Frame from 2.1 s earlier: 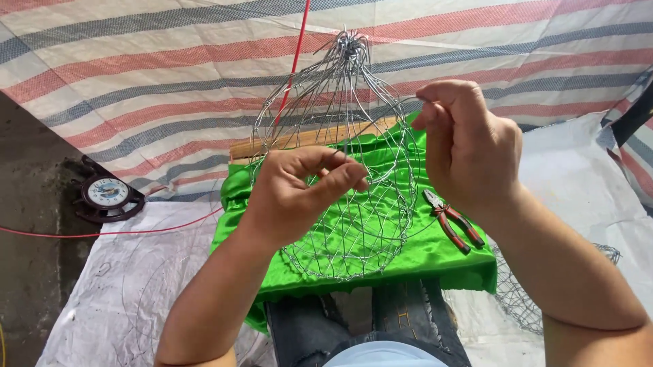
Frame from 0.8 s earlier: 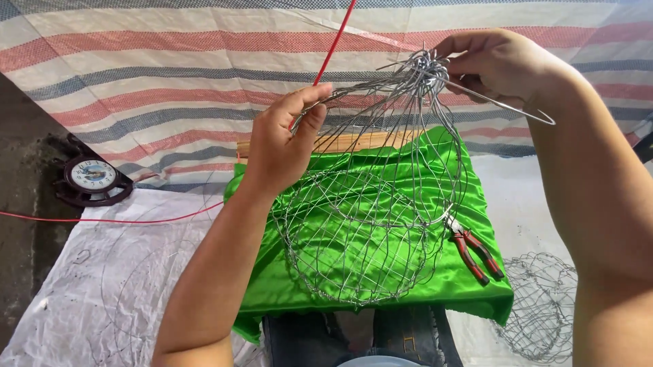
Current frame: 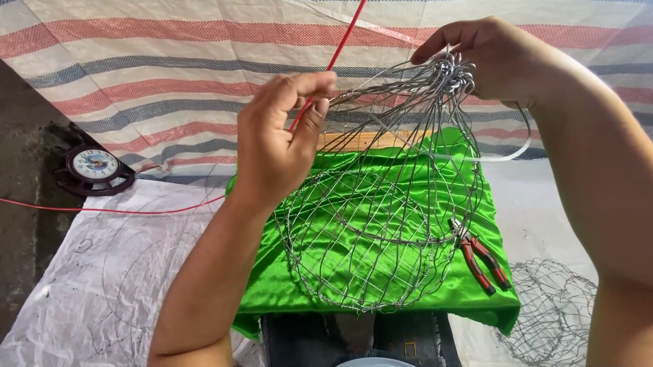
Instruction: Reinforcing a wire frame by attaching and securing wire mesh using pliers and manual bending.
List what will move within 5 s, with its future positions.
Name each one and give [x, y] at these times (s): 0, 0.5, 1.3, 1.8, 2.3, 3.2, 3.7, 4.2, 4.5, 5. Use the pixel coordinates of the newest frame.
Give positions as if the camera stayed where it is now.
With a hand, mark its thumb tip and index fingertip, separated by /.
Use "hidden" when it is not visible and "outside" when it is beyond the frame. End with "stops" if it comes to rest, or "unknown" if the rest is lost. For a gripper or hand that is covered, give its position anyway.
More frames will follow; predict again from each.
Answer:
teardrop-shaped wire mesh cage: [383, 189] [388, 188] [385, 191] [391, 189] [391, 189] [391, 189] [397, 191] [394, 194] [394, 192] [398, 195]
long silver wire strand: [488, 159] [486, 164] [488, 180] [489, 122] [473, 350] [456, 350] [444, 334] [470, 307] [459, 305] [632, 295]
left hand: [327, 99]/[330, 81] [346, 101]/[347, 76] [339, 108]/[345, 85] [343, 179]/[341, 163] [468, 306]/[465, 227] outside [405, 249]/[415, 213] [396, 244]/[416, 205] [394, 241]/[406, 199] [427, 245]/[455, 233]
right hand: [453, 78]/[418, 63] [461, 60]/[427, 58] [435, 58]/[420, 62] [568, 77]/[543, 61] [551, 181]/[534, 157] [450, 212]/[425, 171] [444, 175]/[434, 210] [455, 201]/[426, 187] [456, 339]/[459, 334] [454, 319]/[453, 294]

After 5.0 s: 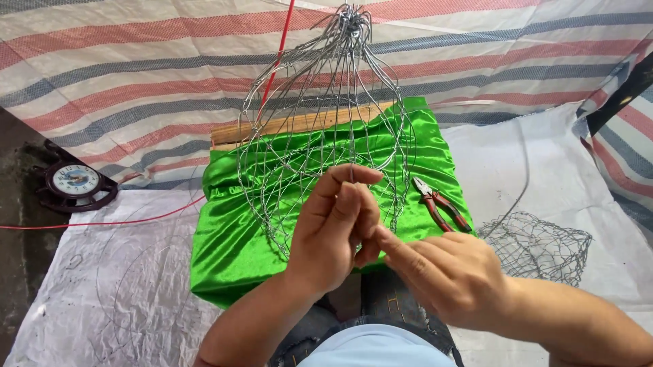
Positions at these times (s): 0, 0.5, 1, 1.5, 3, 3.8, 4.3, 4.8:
long silver wire strand: [515, 202] [534, 39] [514, 52] [524, 50] [276, 196] [279, 215] [283, 289] [277, 240]
left hand: [347, 188]/[376, 177] [321, 169]/[316, 145] [334, 169]/[324, 142] [338, 175]/[327, 146] [94, 161]/[111, 157] [63, 251]/[54, 242] [79, 325]/outside [221, 263]/[218, 252]
right hand: [392, 257]/[381, 231] [455, 187]/[437, 168] [474, 204]/[432, 197] [472, 215]/[429, 196] [426, 159]/[426, 146] [448, 164]/[457, 150] [357, 213]/[357, 203] [367, 209]/[355, 167]

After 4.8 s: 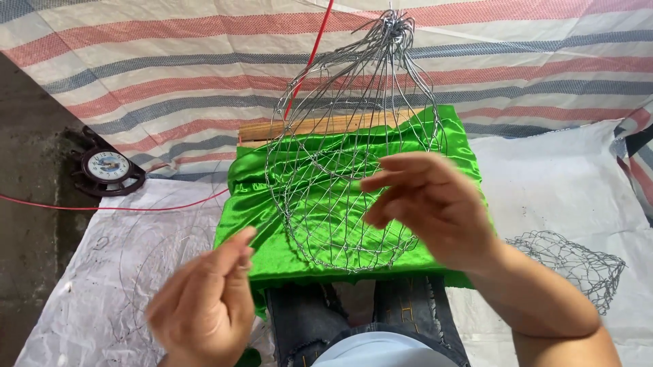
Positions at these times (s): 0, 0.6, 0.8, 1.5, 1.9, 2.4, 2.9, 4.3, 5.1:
teardrop-shaped wire mesh cage: [356, 153] [360, 151] [360, 149] [357, 147] [359, 151] [360, 154] [359, 155] [375, 155] [390, 152]
long silver wire strand: [301, 229] [328, 147] [333, 135] [335, 124] [345, 126] [348, 138] [355, 138] [335, 143] [362, 133]
left hand: [245, 247]/[245, 236] [311, 139]/[318, 131] [315, 138]/[322, 132] [324, 134]/[327, 118] [328, 137]/[335, 128] [335, 141]/[341, 122] [351, 142]/[343, 141] [310, 150]/[321, 142] [413, 140]/[401, 108]
right hand: [392, 207]/[384, 164] [425, 149]/[422, 135] [388, 143]/[386, 125] [383, 130]/[388, 131] [393, 131]/[395, 129] [398, 157]/[405, 114] [393, 160]/[409, 122] [463, 119]/[447, 123] [461, 100]/[444, 105]

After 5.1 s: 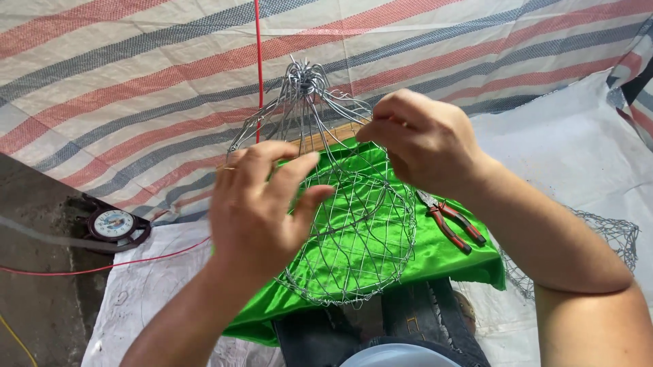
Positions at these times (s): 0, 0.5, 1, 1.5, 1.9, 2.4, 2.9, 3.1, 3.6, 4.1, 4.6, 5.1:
teardrop-shaped wire mesh cage: [324, 189] [329, 181] [329, 188] [328, 195] [329, 187] [326, 198] [319, 194] [316, 192] [312, 193] [311, 193] [311, 190] [305, 194]
long silver wire strand: [281, 183] [317, 173] [322, 203] [283, 284] [299, 248] [350, 252] [344, 240] [340, 236] [344, 237] [344, 239] [340, 232] [336, 236]
left hand: [331, 181]/[310, 153] [341, 164]/[337, 154] [331, 277]/[289, 245] [284, 273]/[274, 252] [297, 235]/[271, 207] [322, 245]/[292, 257] [317, 237]/[287, 253] [317, 232]/[286, 250] [318, 233]/[286, 251] [318, 233]/[291, 246] [314, 222]/[286, 240] [310, 228]/[278, 247]
right hand: [379, 125]/[361, 135] [378, 95]/[373, 100] [370, 112]/[364, 106] [372, 96]/[371, 70] [382, 84]/[387, 61] [413, 95]/[407, 95] [400, 108]/[388, 103] [386, 90]/[390, 92] [371, 77]/[368, 102] [364, 73]/[400, 103] [364, 73]/[385, 103] [343, 73]/[364, 101]

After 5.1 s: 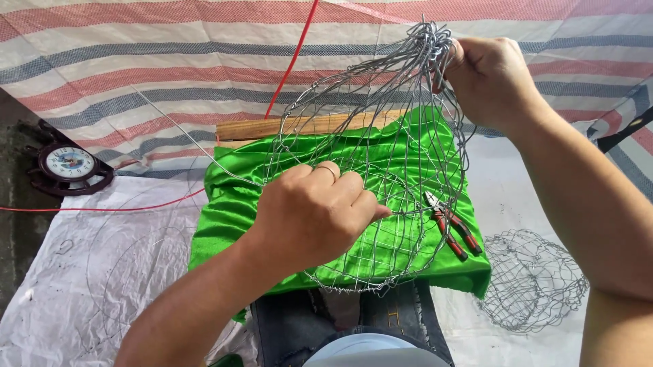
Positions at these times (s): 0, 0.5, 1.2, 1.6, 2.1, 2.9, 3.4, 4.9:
long silver wire strand: [396, 212] [406, 215] [398, 228] [401, 228] [401, 213] [397, 208] [396, 208] [391, 198]
left hand: [379, 198]/[345, 211] [398, 196]/[343, 209] [385, 215]/[347, 219] [387, 217]/[358, 220] [420, 118]/[374, 42] [425, 141]/[400, 47] [428, 137]/[398, 46] [330, 222]/[313, 205]
right hand: [437, 45]/[443, 81] [432, 50]/[427, 37] [436, 74]/[430, 58] [425, 63]/[416, 70] [451, 65]/[425, 56] [439, 45]/[426, 55] [407, 33]/[402, 40] [408, 13]/[403, 31]

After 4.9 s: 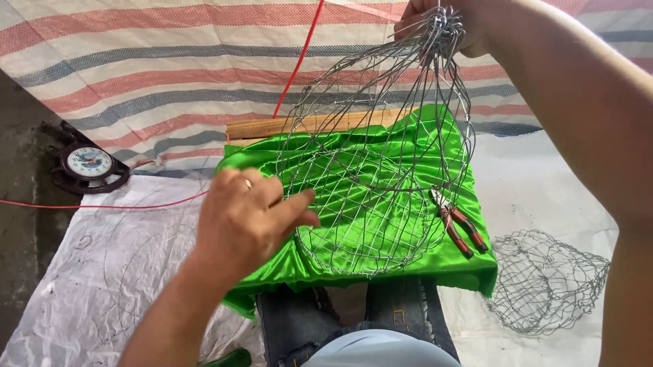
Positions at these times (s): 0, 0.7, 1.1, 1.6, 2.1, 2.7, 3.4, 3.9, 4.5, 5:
teardrop-shaped wire mesh cage: [375, 151] [386, 148] [387, 148] [389, 148] [391, 150] [376, 162] [379, 162] stops
long silver wire strand: [383, 190] [382, 186] [382, 185] [402, 161] [416, 166] [396, 207] [398, 208] [398, 210] [404, 212] [408, 216]
left hand: [318, 208]/[304, 193] [359, 192]/[356, 199] [335, 134]/[359, 141] [407, 143]/[405, 144] [411, 171]/[403, 166] [321, 176]/[253, 132] [321, 139]/[318, 111] [314, 138]/[305, 140] [324, 185]/[301, 191] [331, 196]/[315, 199]
right hand: [404, 12]/[401, 30] [393, 28]/[389, 37] [401, 40]/[387, 34] [377, 41]/[377, 37] [372, 26]/[367, 35] [360, 45]/[350, 45] [367, 54]/[352, 37] stops

